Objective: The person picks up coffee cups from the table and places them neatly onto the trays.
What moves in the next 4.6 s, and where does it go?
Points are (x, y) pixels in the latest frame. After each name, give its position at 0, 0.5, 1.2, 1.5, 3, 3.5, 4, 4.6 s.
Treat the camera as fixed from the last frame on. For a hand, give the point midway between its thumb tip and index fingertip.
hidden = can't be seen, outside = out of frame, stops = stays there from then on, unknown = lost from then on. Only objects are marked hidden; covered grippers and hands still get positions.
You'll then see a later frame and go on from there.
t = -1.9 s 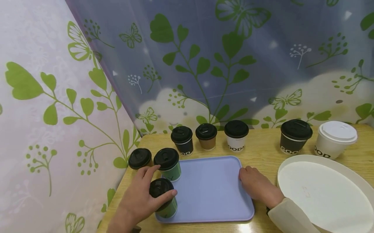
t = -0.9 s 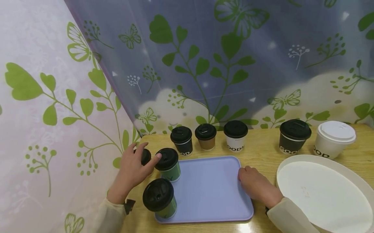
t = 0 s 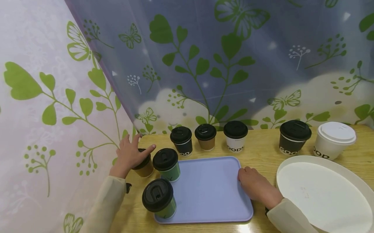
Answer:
brown paper coffee cup with black lid: (143, 164) (143, 164) (144, 164) (144, 164) (140, 154) (143, 147) (151, 144) (169, 149)
left hand: (150, 139) (150, 140) (152, 144) (152, 147) (145, 139) (147, 132) (156, 130) (176, 135)

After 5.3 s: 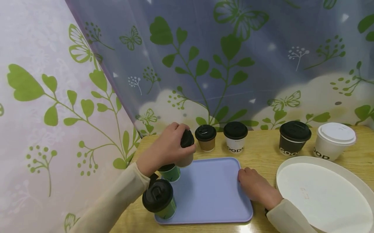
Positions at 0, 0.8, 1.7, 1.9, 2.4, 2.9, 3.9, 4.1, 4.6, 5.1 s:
brown paper coffee cup with black lid: (184, 148) (189, 148) (191, 147) (190, 148) (191, 153) (192, 159) (193, 166) stops
left hand: (192, 138) (196, 139) (198, 139) (198, 140) (200, 143) (201, 148) (203, 155) stops

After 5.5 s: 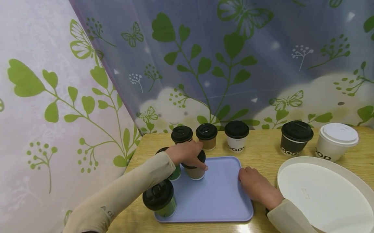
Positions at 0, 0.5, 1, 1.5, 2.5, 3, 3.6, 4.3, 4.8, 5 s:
left hand: (204, 156) (206, 151) (195, 130) (185, 127) (190, 128) (192, 131) (191, 132) (190, 131) (189, 130) (189, 128)

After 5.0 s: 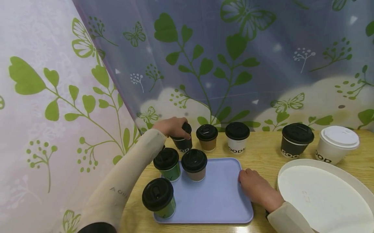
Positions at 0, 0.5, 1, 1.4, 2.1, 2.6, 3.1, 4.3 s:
black coffee cup with white lettering and black lid: (182, 137) (182, 133) (182, 129) (184, 130) (190, 148) (196, 166) (196, 178) (195, 189)
left hand: (190, 129) (189, 123) (188, 120) (188, 121) (195, 140) (201, 157) (202, 169) (203, 178)

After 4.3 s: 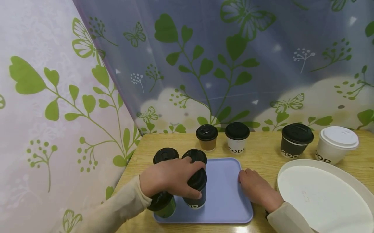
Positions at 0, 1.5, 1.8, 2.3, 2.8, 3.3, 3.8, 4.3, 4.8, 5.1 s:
black coffee cup with white lettering and black lid: (195, 188) (191, 182) (192, 185) (194, 190) (194, 190) (192, 190) (192, 190) (193, 193) stops
left hand: (202, 178) (198, 171) (200, 175) (201, 181) (201, 181) (199, 182) (199, 182) (200, 185) (201, 186) (202, 188)

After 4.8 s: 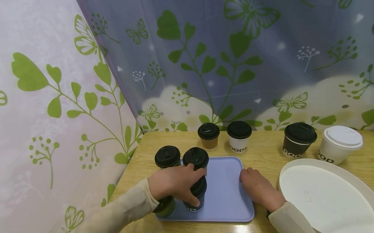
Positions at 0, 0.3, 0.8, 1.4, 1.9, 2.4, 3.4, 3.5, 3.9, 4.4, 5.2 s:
left hand: (203, 185) (203, 187) (202, 188) (201, 184) (213, 151) (211, 127) (214, 127) stops

